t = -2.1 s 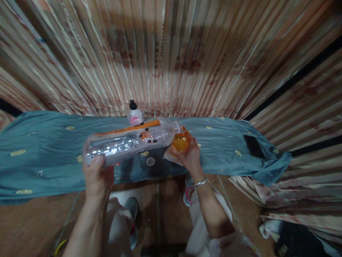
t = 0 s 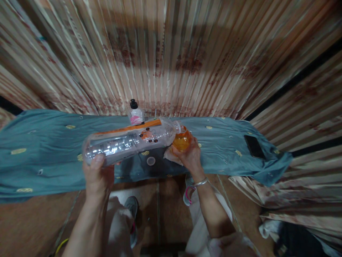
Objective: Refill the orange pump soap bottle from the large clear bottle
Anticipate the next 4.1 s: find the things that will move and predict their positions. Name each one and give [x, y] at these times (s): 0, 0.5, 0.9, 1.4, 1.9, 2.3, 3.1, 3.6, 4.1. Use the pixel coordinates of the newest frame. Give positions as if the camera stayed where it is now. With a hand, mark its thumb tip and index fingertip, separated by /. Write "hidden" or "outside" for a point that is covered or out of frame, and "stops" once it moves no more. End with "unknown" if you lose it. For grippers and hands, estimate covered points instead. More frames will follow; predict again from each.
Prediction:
left hand: [107, 153]/[93, 132] [106, 152]/[95, 133] [106, 152]/[94, 133] [105, 153]/[94, 133] [105, 153]/[94, 132] [106, 153]/[95, 132] [106, 152]/[95, 133] [105, 153]/[97, 135] [104, 154]/[97, 139]

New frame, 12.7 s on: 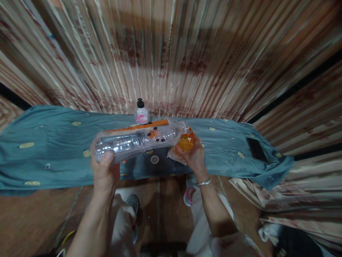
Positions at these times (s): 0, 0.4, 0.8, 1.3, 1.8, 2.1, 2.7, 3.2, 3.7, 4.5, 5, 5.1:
left hand: [114, 150]/[106, 137] [114, 151]/[106, 135] [115, 151]/[107, 134] [115, 152]/[106, 134] [116, 152]/[107, 134] [115, 152]/[103, 131] [114, 153]/[104, 134] [116, 152]/[105, 133] [116, 152]/[106, 132] [115, 153]/[104, 131] stops

